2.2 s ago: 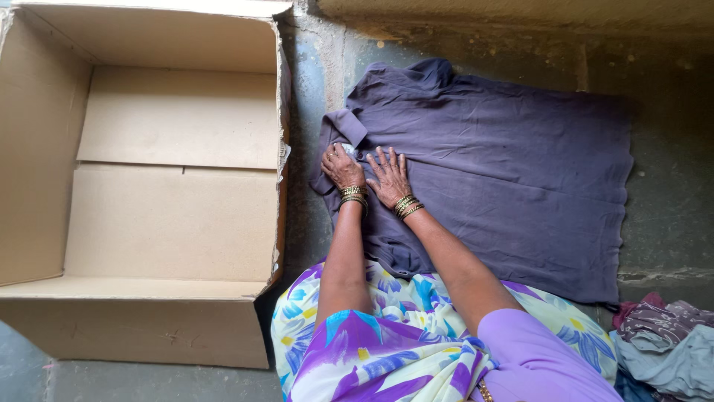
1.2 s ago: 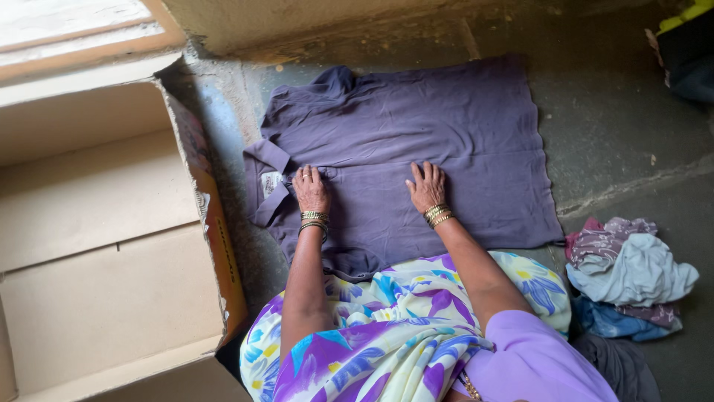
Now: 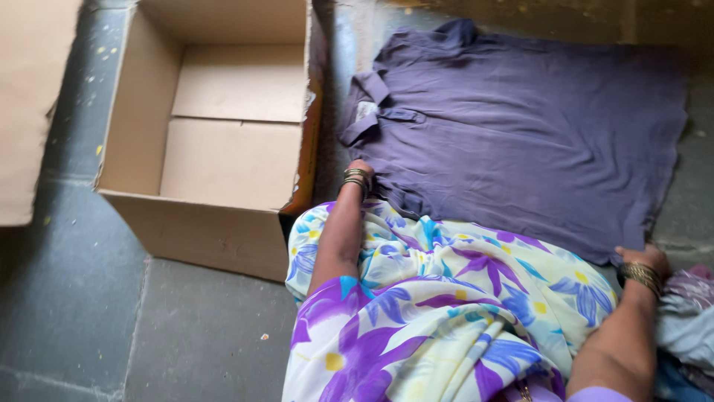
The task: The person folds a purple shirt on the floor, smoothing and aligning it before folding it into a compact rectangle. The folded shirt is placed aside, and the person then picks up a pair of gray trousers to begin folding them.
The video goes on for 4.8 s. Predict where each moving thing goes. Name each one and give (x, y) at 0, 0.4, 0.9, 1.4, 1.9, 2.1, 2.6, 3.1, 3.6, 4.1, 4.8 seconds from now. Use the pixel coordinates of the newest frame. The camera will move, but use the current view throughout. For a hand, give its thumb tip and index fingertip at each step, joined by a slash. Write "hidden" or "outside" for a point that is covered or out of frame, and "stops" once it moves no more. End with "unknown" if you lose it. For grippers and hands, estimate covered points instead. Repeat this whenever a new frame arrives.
purple polo shirt: (519, 140) (509, 133) (511, 136) (512, 138) (515, 137) (520, 147) (511, 164) (521, 153) (517, 111) (502, 141) (514, 160)
left hand: (369, 165)/(364, 165) (362, 173)/(359, 171) (356, 150)/(349, 151) (337, 148)/(338, 149) (354, 150)/(343, 149) (357, 144)/(345, 146) (368, 149)/(363, 152) (363, 148)/(358, 151) (338, 66)/(337, 62) (343, 157)/(341, 159) (344, 161)/(346, 163)
right hand: (606, 240)/(635, 243) (635, 250)/(650, 251) (636, 258)/(650, 260) (646, 262)/(653, 267) (627, 224)/(679, 248) (622, 230)/(667, 249) (646, 244)/(660, 258) (646, 225)/(676, 254) (645, 197)/(680, 213) (622, 223)/(647, 224) (651, 250)/(654, 259)

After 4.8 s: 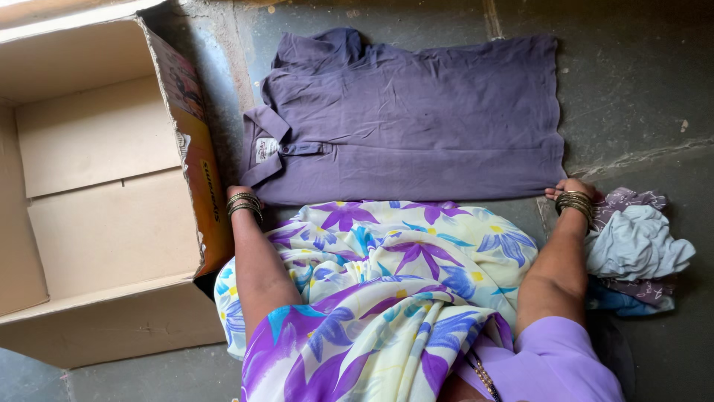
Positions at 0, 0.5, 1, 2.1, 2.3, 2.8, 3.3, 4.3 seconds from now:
purple polo shirt: (411, 125) (411, 129) (412, 122) (395, 123) (396, 126) (403, 133) (410, 127) (409, 139)
left hand: (250, 186)/(254, 186) (238, 183)/(231, 183) (277, 140)/(267, 127) (257, 109)/(250, 103) (254, 107)/(249, 99) (266, 107)/(258, 110) (247, 117)/(257, 98) (251, 109)/(249, 109)
right hand: (546, 164)/(552, 170) (536, 153)/(560, 146) (483, 141)/(507, 112) (527, 100)/(552, 88) (525, 95)/(570, 95) (524, 97)/(550, 102) (525, 92)/(528, 62) (535, 56)/(540, 51)

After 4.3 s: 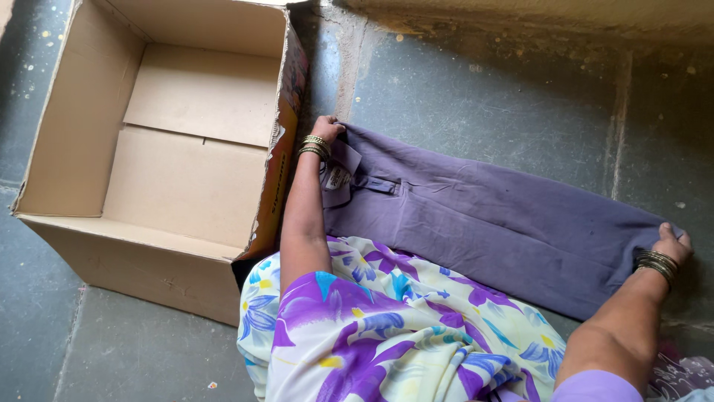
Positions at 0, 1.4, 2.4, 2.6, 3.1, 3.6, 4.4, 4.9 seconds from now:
purple polo shirt: (491, 223) (472, 219) (462, 211) (460, 211) (462, 209) (460, 205) (468, 199) (456, 198)
left hand: (347, 126)/(345, 123) (359, 164)/(343, 136) (347, 224)/(350, 210) (350, 226)/(353, 213) (353, 224)/(355, 212) (359, 219)/(360, 206) (411, 224)/(410, 214) (405, 228)/(404, 221)
right hand: (667, 203)/(675, 200) (575, 214)/(618, 206) (592, 249)/(654, 266) (591, 250)/(624, 261) (595, 251)/(619, 249) (614, 279)/(607, 302) (580, 233)/(592, 223) (604, 236)/(605, 232)

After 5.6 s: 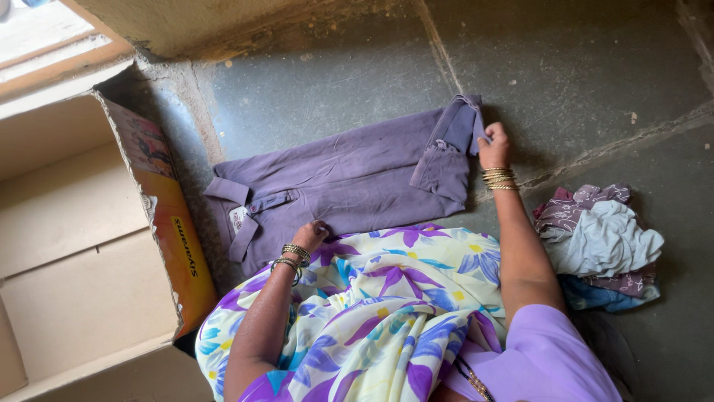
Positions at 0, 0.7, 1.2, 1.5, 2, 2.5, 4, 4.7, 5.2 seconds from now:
purple polo shirt: (349, 179) (346, 186) (344, 187) (337, 196) (300, 205) (302, 201) (388, 133) (348, 177) (359, 172)
left hand: (328, 231)/(325, 224) (329, 235)/(325, 230) (329, 234)/(326, 227) (333, 217)/(336, 212) (314, 213)/(320, 221) (316, 208)/(318, 216) (244, 196)/(244, 180) (228, 209)/(213, 199) (247, 219)/(233, 215)
right hand: (475, 134)/(485, 127) (418, 153)/(430, 132) (465, 140)/(454, 129) (421, 150)/(415, 137) (313, 267)/(300, 229) (320, 245)/(307, 232) (385, 171)/(386, 154) (389, 223)/(396, 218) (462, 169)/(505, 147)

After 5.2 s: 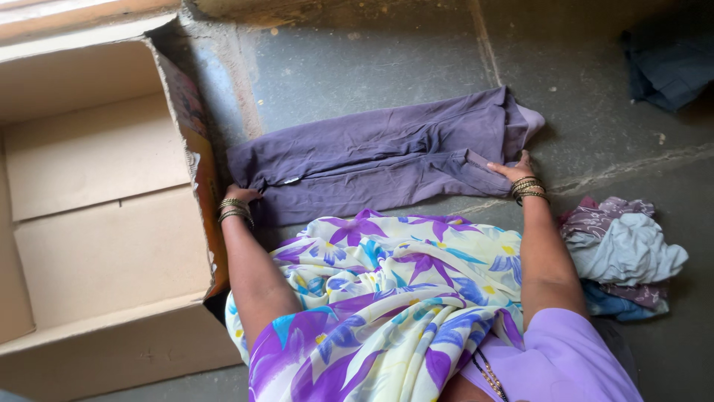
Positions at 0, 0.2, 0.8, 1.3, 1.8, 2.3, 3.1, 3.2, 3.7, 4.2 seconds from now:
purple polo shirt: (385, 159) (390, 160) (403, 149) (393, 158) (390, 164) (397, 160) (400, 156) (397, 155) stops
left hand: (264, 192)/(248, 187) (266, 195)/(244, 183) (261, 199)/(255, 195) (274, 184)/(256, 186) (246, 190)/(244, 189) (319, 179)/(323, 171) (341, 196)/(349, 178) (336, 194)/(347, 177) (324, 177)/(326, 165) (342, 185)/(327, 159)
right hand: (485, 167)/(525, 152) (476, 164)/(507, 150) (455, 142)/(460, 138) (454, 147)/(458, 139) (450, 159)/(458, 148) (440, 152)/(439, 149) (426, 159)/(424, 144) (432, 154)/(429, 142) (435, 144)/(434, 137) (391, 175)/(386, 156)

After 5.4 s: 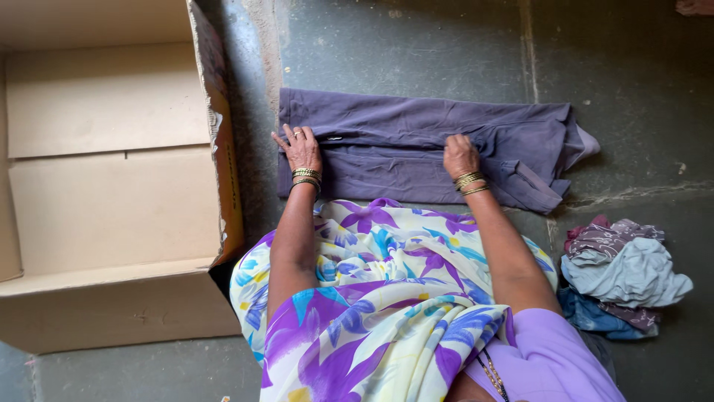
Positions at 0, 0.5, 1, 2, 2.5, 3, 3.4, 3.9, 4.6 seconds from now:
purple polo shirt: (426, 150) (433, 148) (439, 156) (450, 145) (439, 150) (415, 159) (430, 154) stops
left hand: (305, 138)/(301, 127) (302, 136)/(298, 123) (299, 129)/(298, 126) (282, 134)/(281, 132) (326, 142)/(312, 119) (348, 170)/(353, 161) (351, 171)/(361, 150) (352, 166)/(359, 160) (336, 164)/(346, 162)
right hand: (444, 145)/(446, 144) (470, 149)/(475, 138) (497, 145)/(494, 140) (442, 166)/(447, 157) (438, 167)/(444, 160) (430, 170)/(441, 170) (460, 165)/(458, 159) (423, 175)/(414, 156) (429, 177)/(420, 165)

